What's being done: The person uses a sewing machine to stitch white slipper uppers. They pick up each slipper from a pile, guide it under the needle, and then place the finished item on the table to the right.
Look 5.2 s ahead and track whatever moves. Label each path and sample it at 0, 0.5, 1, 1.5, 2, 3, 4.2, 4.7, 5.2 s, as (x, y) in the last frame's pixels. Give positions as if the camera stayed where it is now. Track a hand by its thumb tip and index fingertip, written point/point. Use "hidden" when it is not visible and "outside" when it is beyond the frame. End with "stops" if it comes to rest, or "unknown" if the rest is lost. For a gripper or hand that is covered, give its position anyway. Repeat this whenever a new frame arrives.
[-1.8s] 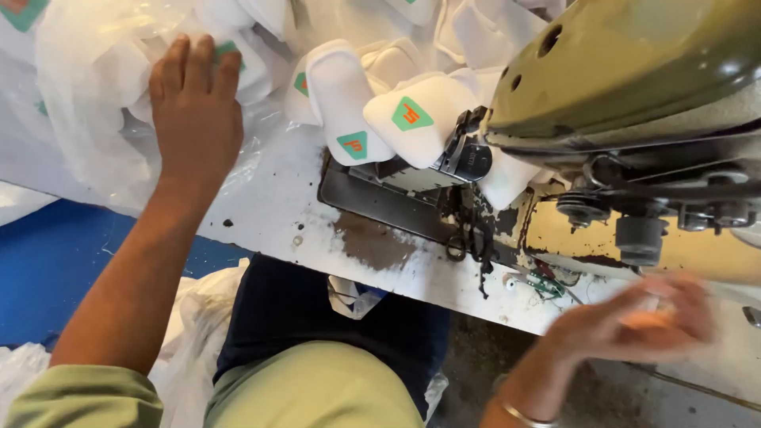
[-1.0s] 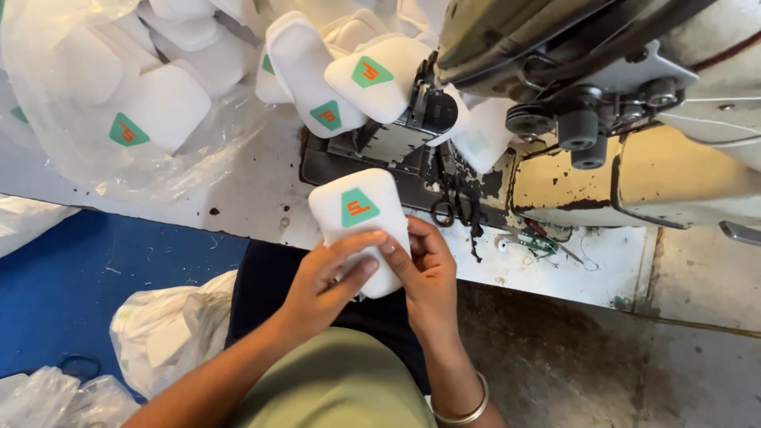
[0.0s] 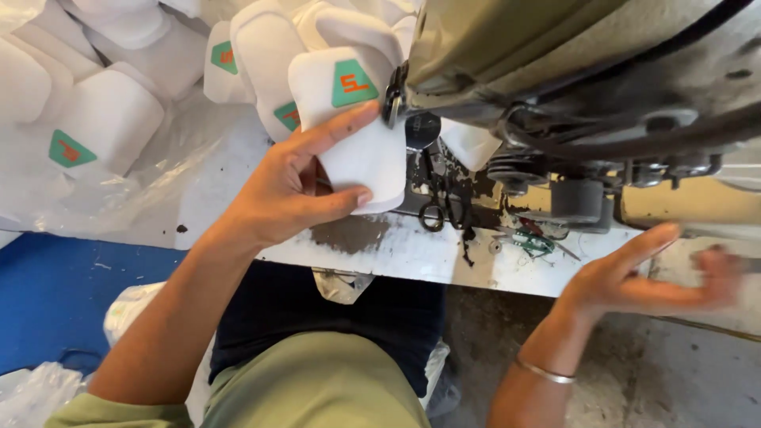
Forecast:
white slipper upper with green logo: (353, 128) (358, 106) (340, 81) (322, 130) (347, 112) (359, 92) stops
white slipper upper with green logo: (105, 121) (105, 121) (105, 121) (105, 121) (105, 121) (186, 142) (356, 189) (352, 130) (363, 115)
left hand: (363, 200)/(374, 114) (350, 163)/(383, 82) (370, 142)/(358, 61) (331, 171)/(310, 125) (375, 170)/(364, 117) (164, 184)/(160, 158) (405, 263)/(396, 199) (387, 197)/(378, 108) (368, 176)/(386, 89)
right hand: (680, 236)/(730, 258) (407, 152)/(419, 171) (401, 139)/(421, 168) (406, 141)/(425, 169) (504, 190)/(530, 196) (338, 257)/(363, 218) (407, 198)/(411, 183) (705, 237)/outside (486, 193)/(485, 198)

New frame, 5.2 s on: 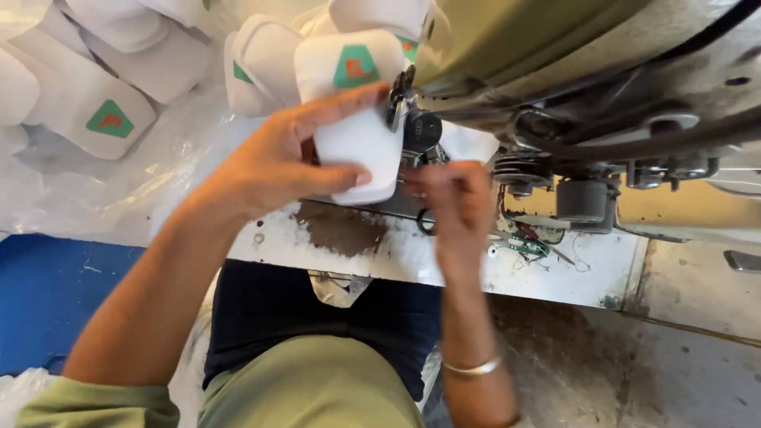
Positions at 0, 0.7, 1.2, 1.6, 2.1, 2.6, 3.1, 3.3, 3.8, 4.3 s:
white slipper upper with green logo: (354, 117) (310, 105) (335, 144) (333, 107) (356, 98) stops
white slipper upper with green logo: hidden hidden hidden hidden hidden (278, 242) (333, 268) (349, 261) (352, 157) (346, 125)
left hand: (360, 177)/(376, 90) (352, 152)/(329, 90) (359, 201)/(349, 163) (350, 146)/(348, 104) (126, 8)/(46, 1) (283, 302)/(262, 266) (334, 314)/(342, 279) (361, 315)/(377, 276) (408, 221)/(378, 139) (385, 197)/(378, 106)
right hand: (478, 192)/(477, 196) (386, 147)/(414, 170) (391, 153)/(419, 174) (668, 224)/(702, 245) (659, 245)/(712, 259) (313, 263)/(299, 249) (380, 288)/(373, 270) (396, 278)/(390, 258) (425, 165)/(448, 168) (666, 229)/(683, 239)

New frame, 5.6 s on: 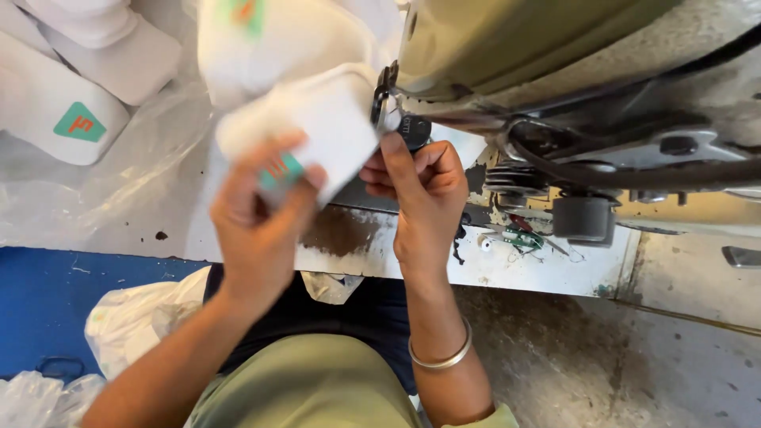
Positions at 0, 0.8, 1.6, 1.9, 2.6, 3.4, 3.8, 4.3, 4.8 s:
white slipper upper with green logo: (303, 133) (340, 86) (343, 103) (343, 103) (343, 103) (343, 103) (343, 103) hidden hidden
white slipper upper with green logo: hidden hidden hidden hidden (298, 254) (350, 254) (340, 151) (333, 122) (347, 95)
left hand: (314, 177)/(291, 140) (357, 112)/(354, 68) (235, 231)/(235, 209) (79, 70)/outside (306, 321)/(277, 276) (369, 316)/(380, 270) (395, 223)/(365, 137) (369, 200)/(359, 95) (351, 168)/(378, 53)
right hand: (393, 144)/(415, 171) (661, 230)/(708, 257) outside (457, 61)/(474, 34) (340, 272)/(320, 259) (391, 282)/(384, 254) (398, 165)/(423, 163) (666, 228)/(704, 243) (391, 158)/(410, 177)

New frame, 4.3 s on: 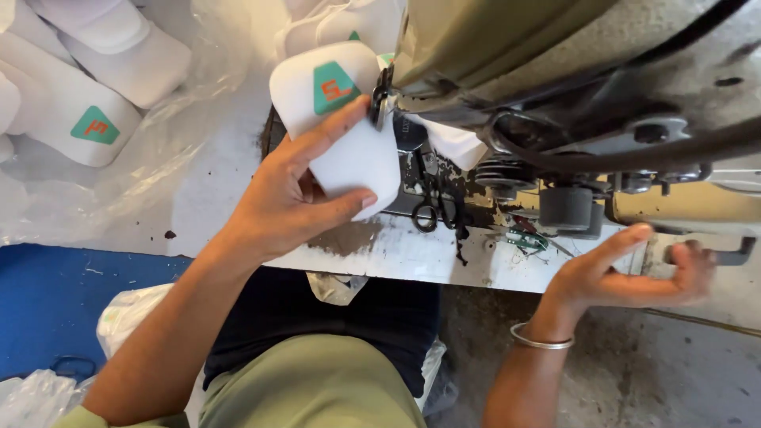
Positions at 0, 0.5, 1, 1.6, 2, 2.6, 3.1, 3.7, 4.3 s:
white slipper upper with green logo: (339, 128) (352, 104) (308, 99) (322, 151) (320, 114) (341, 115) stops
white slipper upper with green logo: hidden hidden hidden hidden hidden hidden (247, 190) (356, 237) (350, 150)
left hand: (370, 200)/(362, 102) (353, 169)/(379, 65) (360, 161)/(327, 87) (345, 209)/(335, 178) (342, 165)/(332, 118) (140, 126)/(120, 77) (164, 210)/(146, 163) (381, 318)/(379, 262) (388, 225)/(376, 138)
right hand: (663, 233)/(700, 248) (392, 161)/(410, 180) (386, 153)/(414, 175) (386, 156)/(414, 180) (532, 195)/(558, 214) (665, 262)/(722, 268) (329, 280)/(341, 238) (400, 257)/(397, 238) (710, 248)/outside

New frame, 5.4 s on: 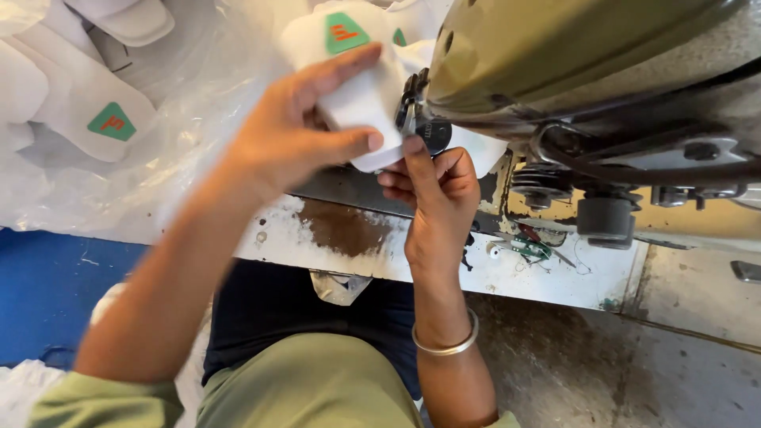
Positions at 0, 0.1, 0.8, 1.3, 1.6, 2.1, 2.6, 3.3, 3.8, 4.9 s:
white slipper upper with green logo: (354, 86) (330, 98) (347, 136) (371, 98) (385, 105) (385, 105) (385, 105) (385, 105) (385, 105) hidden
white slipper upper with green logo: hidden hidden hidden hidden hidden (225, 188) (367, 275) (368, 168) (372, 144) (337, 106)
left hand: (377, 154)/(383, 68) (382, 163)/(359, 92) (381, 203)/(370, 163) (373, 138)/(379, 98) (158, 110)/(92, 66) (218, 276)/(215, 256) (361, 323)/(374, 280) (426, 247)/(406, 165) (396, 217)/(408, 125) (372, 157)/(351, 99)

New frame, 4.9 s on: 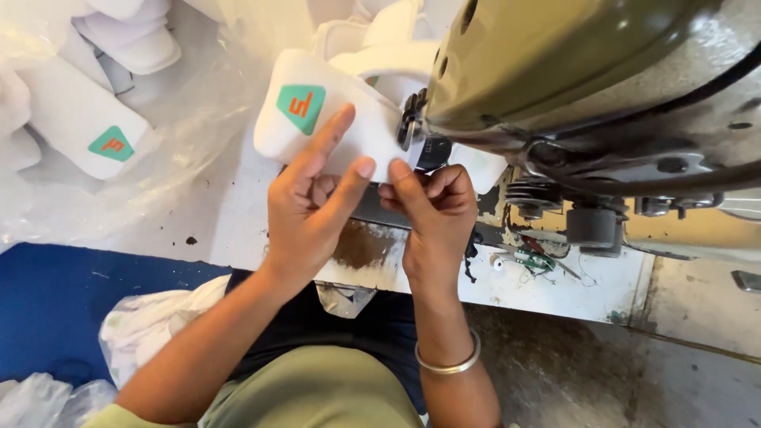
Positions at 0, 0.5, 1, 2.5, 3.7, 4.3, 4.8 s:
white slipper upper with green logo: (331, 117) (345, 163) (346, 121) (376, 113) stops
white slipper upper with green logo: (86, 119) (86, 119) (86, 119) (349, 269) (351, 313) (357, 367) (349, 375)
left hand: (360, 162)/(340, 109) (366, 221)/(362, 196) (361, 170)/(359, 130) (362, 331)/(378, 302) (348, 415)/(377, 339) outside/(377, 403) outside
right hand: (407, 167)/(432, 192) (411, 172)/(435, 195) (635, 229)/(669, 255) (389, 291)/(382, 268) (385, 424)/(380, 391) outside outside

